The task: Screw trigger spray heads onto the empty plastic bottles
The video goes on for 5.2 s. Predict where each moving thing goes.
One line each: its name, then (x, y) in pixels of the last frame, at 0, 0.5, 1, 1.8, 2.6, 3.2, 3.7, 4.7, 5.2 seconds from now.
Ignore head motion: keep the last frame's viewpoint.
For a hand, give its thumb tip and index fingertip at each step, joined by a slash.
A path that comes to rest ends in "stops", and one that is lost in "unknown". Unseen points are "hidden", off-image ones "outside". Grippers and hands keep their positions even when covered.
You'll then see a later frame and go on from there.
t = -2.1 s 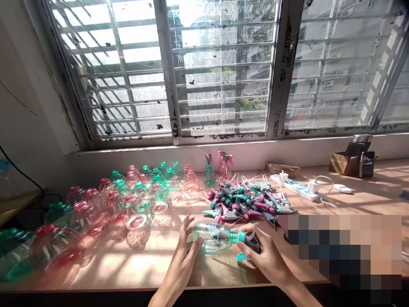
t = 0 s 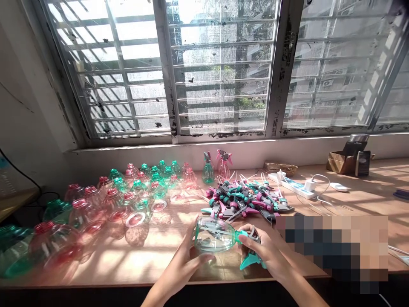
left hand: (211, 250)/(199, 214) (211, 252)/(202, 218) (210, 252)/(200, 217) (209, 248)/(196, 216) (211, 253)/(199, 215) (208, 251)/(194, 217) (207, 252)/(196, 217) (208, 244)/(203, 217) (203, 240)/(206, 223)

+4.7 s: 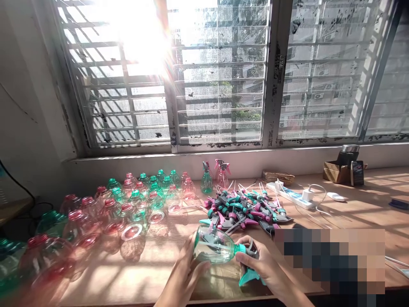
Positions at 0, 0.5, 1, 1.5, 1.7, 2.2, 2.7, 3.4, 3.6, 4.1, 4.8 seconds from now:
left hand: (206, 258)/(202, 229) (202, 253)/(204, 235) (200, 250)/(202, 239) (196, 249)/(201, 236) (201, 252)/(203, 237) (200, 252)/(203, 235) (197, 250)/(202, 241) (200, 254)/(202, 237) (202, 255)/(202, 238) (204, 259)/(204, 240) (198, 250)/(204, 237)

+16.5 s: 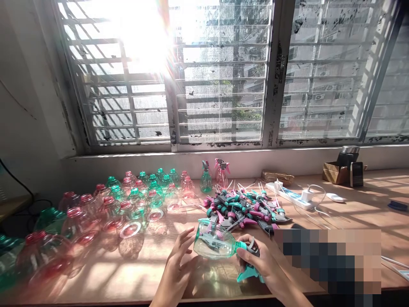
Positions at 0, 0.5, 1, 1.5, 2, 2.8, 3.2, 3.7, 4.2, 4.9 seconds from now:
left hand: (199, 253)/(201, 236) (198, 252)/(201, 237) (198, 253)/(200, 235) (198, 252)/(201, 234) (199, 254)/(200, 234) (197, 252)/(199, 236) (198, 250)/(200, 238) (200, 250)/(200, 241) (197, 251)/(198, 239) (194, 246)/(198, 240)

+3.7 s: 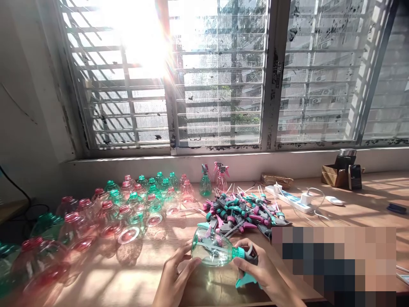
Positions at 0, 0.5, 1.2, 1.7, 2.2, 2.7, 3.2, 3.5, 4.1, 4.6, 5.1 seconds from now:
left hand: (199, 256)/(200, 246) (196, 256)/(197, 244) (194, 252)/(198, 245) (196, 253)/(199, 246) (193, 249)/(195, 253) (197, 252)/(197, 250) (203, 267)/(187, 230) (205, 279)/(195, 235) (202, 270)/(187, 232) (208, 275)/(197, 233) (204, 267)/(198, 232)

